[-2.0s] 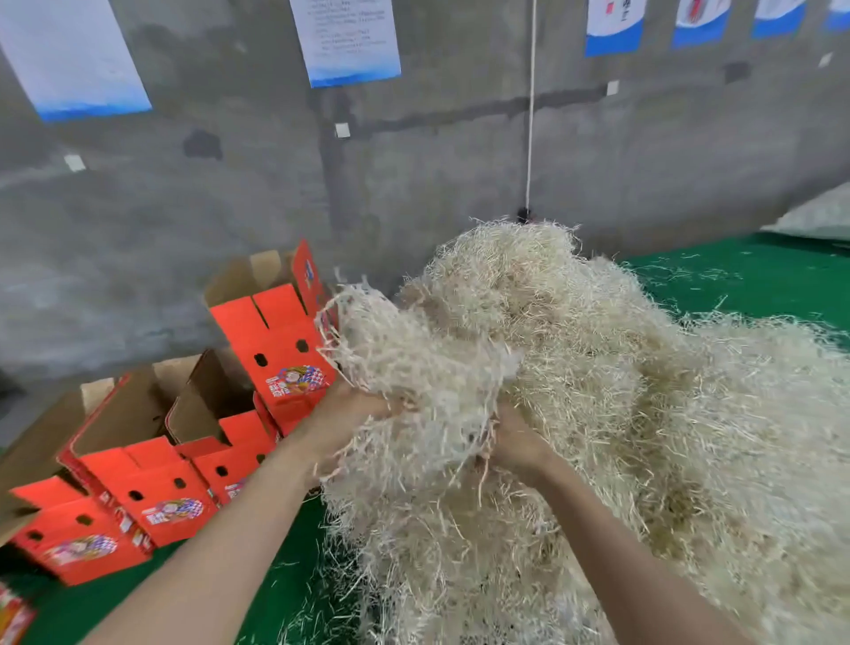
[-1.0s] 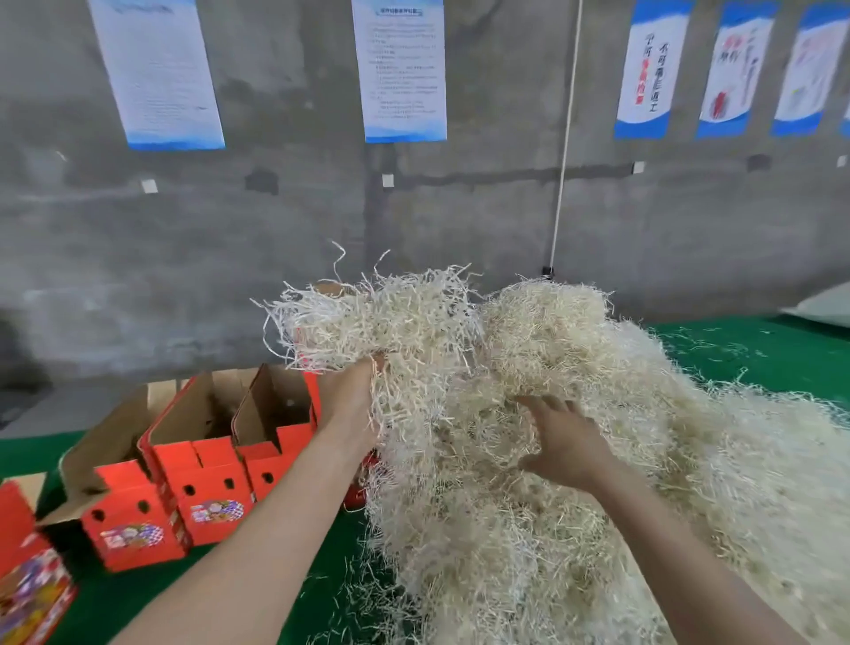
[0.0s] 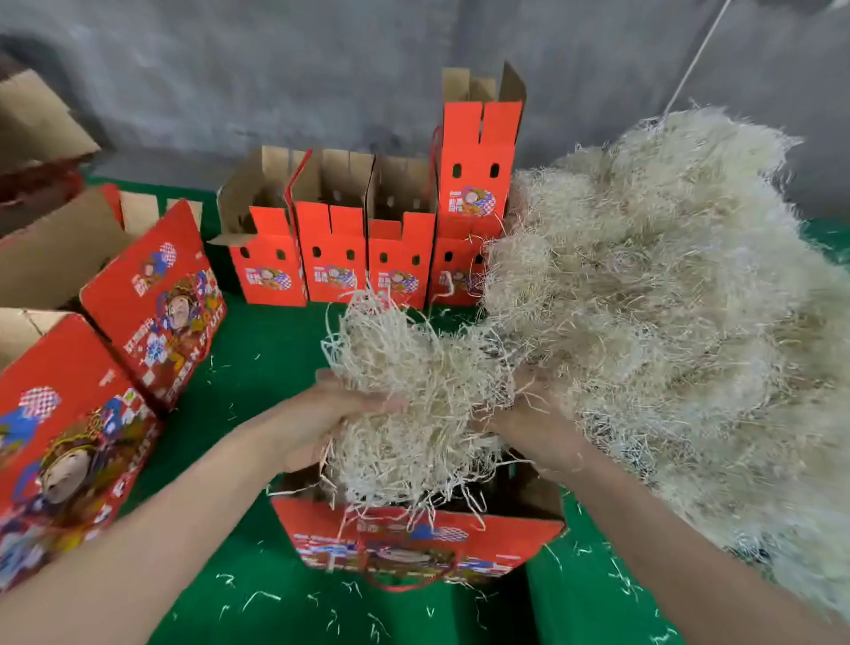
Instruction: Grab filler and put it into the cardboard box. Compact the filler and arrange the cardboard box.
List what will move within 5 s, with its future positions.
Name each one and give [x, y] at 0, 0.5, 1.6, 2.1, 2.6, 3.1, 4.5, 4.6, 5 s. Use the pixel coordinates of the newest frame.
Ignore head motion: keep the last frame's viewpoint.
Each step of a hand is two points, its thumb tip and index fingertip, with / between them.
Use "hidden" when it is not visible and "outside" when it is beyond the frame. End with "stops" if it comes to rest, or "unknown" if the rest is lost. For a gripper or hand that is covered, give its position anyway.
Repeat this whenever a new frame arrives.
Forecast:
bunch of shredded paper filler: [412, 406] [433, 424] [439, 441] [434, 447] [451, 442] [437, 435] [415, 441] [416, 443] [420, 459]
left hand: [414, 402]/[364, 378] [423, 467]/[425, 434] [401, 446]/[396, 385] [415, 434]/[398, 418] [418, 442]/[411, 387] [375, 426]/[359, 366] [365, 457]/[371, 391] [385, 478]/[411, 413] [358, 475]/[372, 452]
right hand: [471, 413]/[466, 402] [467, 474]/[468, 456] [475, 443]/[491, 407] [464, 469]/[454, 384] [498, 405]/[502, 402] [497, 410]/[503, 401] [465, 471]/[459, 410] [439, 484]/[430, 432] [478, 482]/[471, 425]

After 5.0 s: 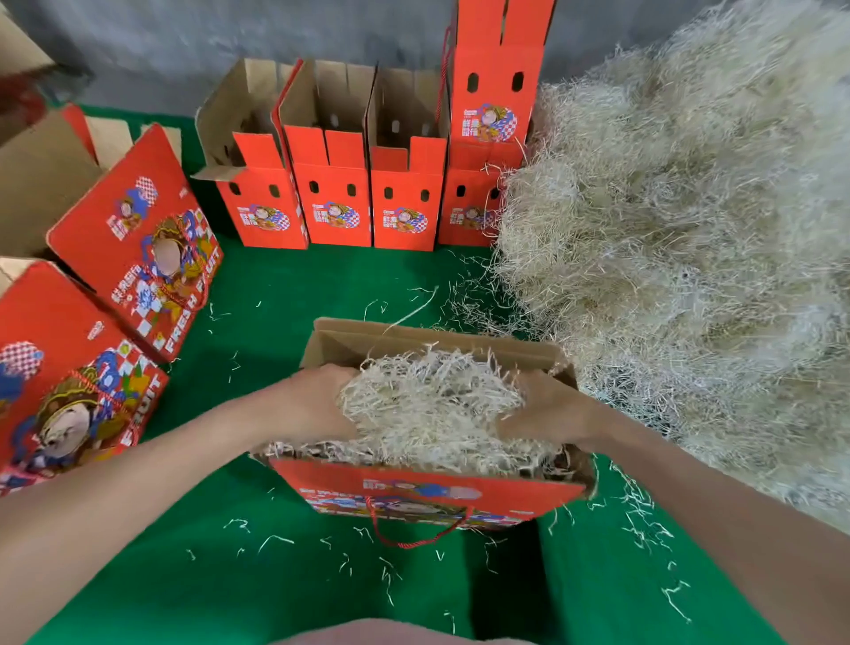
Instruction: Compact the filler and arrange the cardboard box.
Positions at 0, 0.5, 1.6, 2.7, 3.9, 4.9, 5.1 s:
bunch of shredded paper filler: [430, 415] [421, 434] [405, 458] [414, 461] [413, 466] [417, 470] [406, 467]
left hand: [364, 432]/[378, 408] [316, 412]/[324, 417] [351, 482]/[336, 481] [369, 508]/[402, 494] [337, 499]/[359, 497] [372, 471]/[397, 462] [345, 504]/[343, 496]
right hand: [492, 440]/[485, 378] [502, 429]/[504, 423] [452, 501]/[435, 484] [461, 494]/[446, 487] [474, 495]/[462, 493] [458, 476]/[442, 465] [458, 466]/[435, 459]

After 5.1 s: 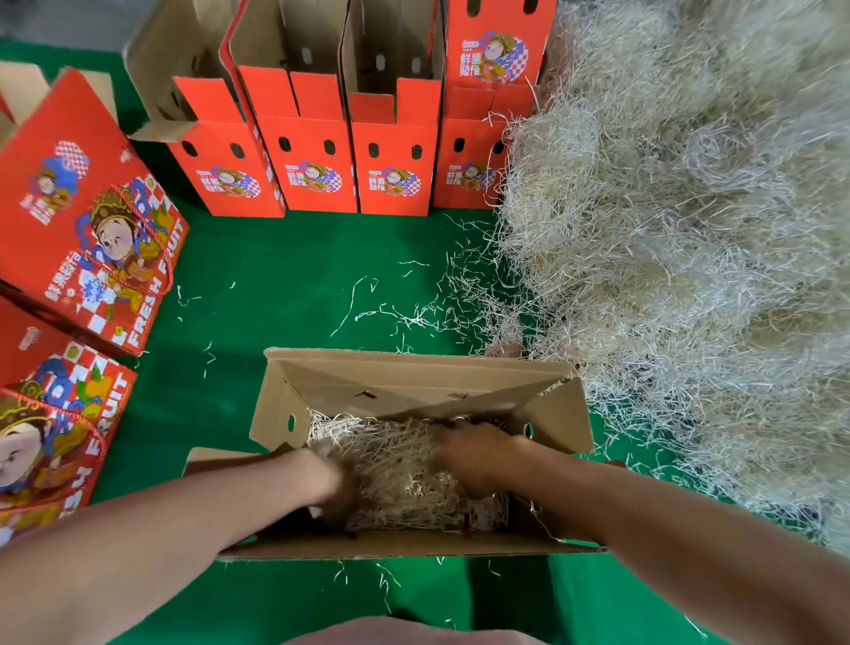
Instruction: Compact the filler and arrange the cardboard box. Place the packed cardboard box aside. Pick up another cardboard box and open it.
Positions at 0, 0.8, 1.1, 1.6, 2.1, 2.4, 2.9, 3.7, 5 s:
bunch of shredded paper filler: [401, 472] [358, 365] [338, 310] [268, 92] outside hidden hidden hidden hidden
red cardboard fruit box: [418, 459] [376, 356] [353, 333] [241, 41] outside outside outside outside outside
left hand: [335, 516]/[334, 502] [312, 329]/[305, 276] [318, 340]/[237, 306] [168, 182]/[185, 169] outside outside outside outside unknown
right hand: [458, 473]/[433, 463] [455, 320]/[458, 324] [400, 333]/[428, 290] [298, 200]/[408, 12] outside outside outside outside outside

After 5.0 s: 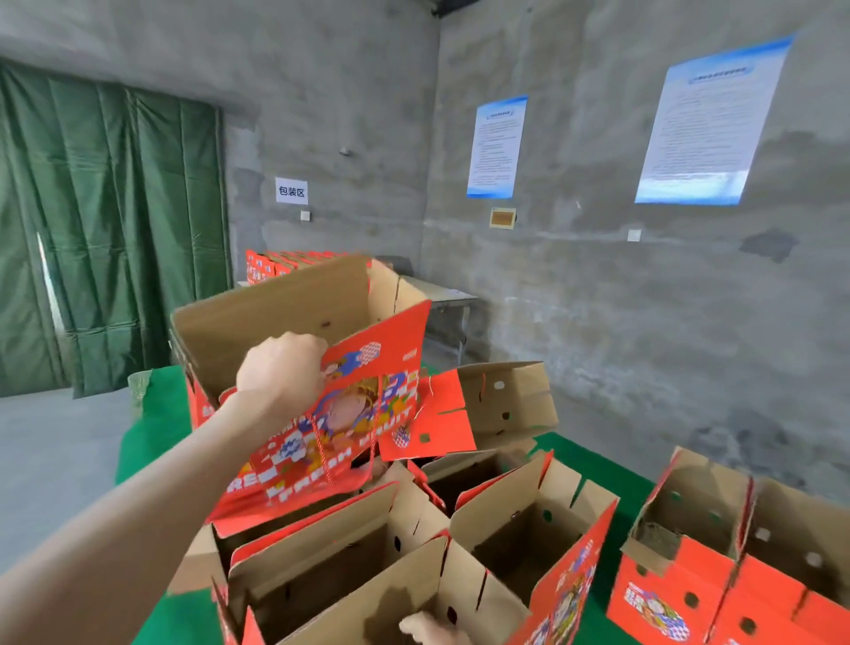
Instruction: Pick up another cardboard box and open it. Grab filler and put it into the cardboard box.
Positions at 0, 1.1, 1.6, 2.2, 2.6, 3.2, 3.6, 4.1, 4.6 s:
red cardboard fruit box: [308, 386] outside outside hidden outside stops
left hand: [323, 367]/[318, 364] outside outside unknown

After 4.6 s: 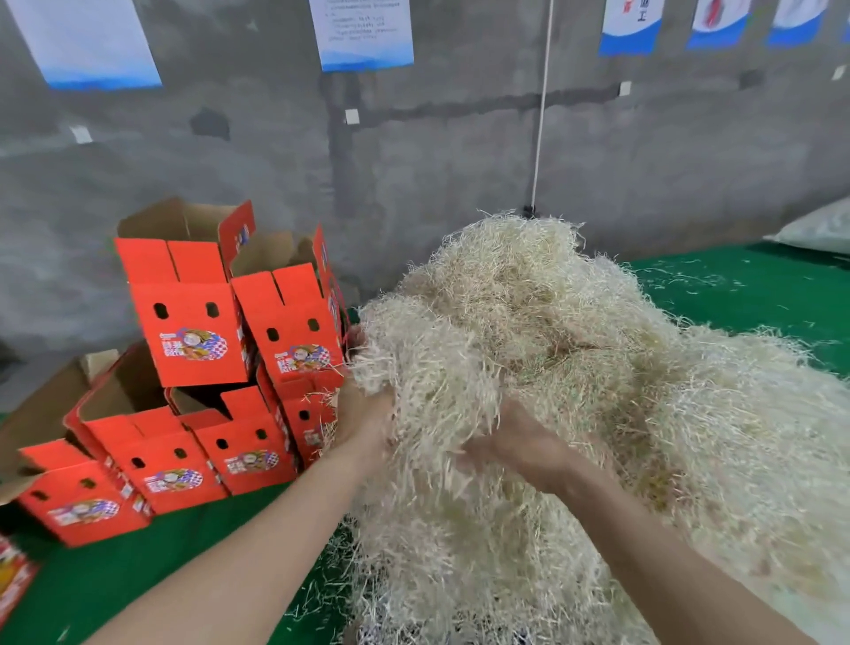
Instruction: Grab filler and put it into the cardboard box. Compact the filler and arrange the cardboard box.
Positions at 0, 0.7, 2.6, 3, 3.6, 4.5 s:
bunch of shredded paper filler: [422, 379] [390, 326] [166, 505] outside outside outside
left hand: [388, 389]/[371, 384] [431, 340]/[423, 345] [43, 620]/[63, 612] outside outside outside
right hand: [446, 450]/[456, 404] [425, 453]/[437, 402] outside/[128, 370] outside outside outside

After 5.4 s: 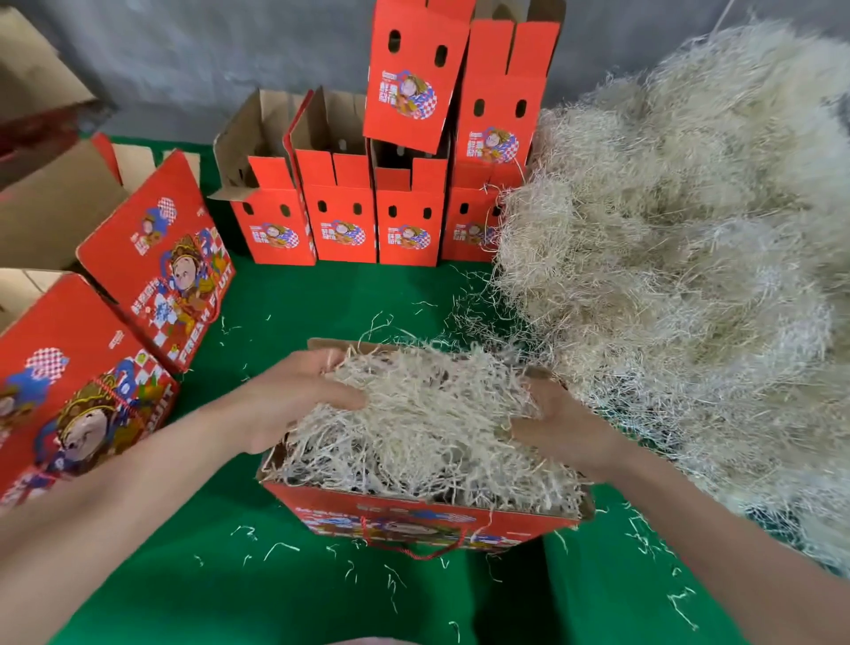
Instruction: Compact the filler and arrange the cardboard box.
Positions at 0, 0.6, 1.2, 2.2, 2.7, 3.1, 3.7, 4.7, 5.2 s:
red cardboard fruit box: [422, 492] [422, 492] [422, 492] [422, 492] [422, 492] [422, 492] [424, 452] [431, 448] [431, 448]
bunch of shredded paper filler: [425, 428] [416, 427] [418, 432] [414, 447] [412, 467] [408, 466] [405, 466] [438, 466] [432, 465]
left hand: [372, 402]/[353, 346] [356, 429]/[341, 354] [370, 438]/[345, 409] [313, 435]/[314, 423] [363, 455]/[360, 451] [391, 432]/[392, 412] [349, 463]/[376, 472] [364, 476]/[374, 453] [431, 459]/[430, 450]
right hand: [501, 433]/[510, 369] [468, 442]/[492, 389] [469, 443]/[485, 404] [473, 446]/[483, 439] [444, 448]/[448, 453] [401, 366]/[394, 334] [402, 429]/[401, 438] [499, 433]/[490, 442] [485, 438]/[459, 412]

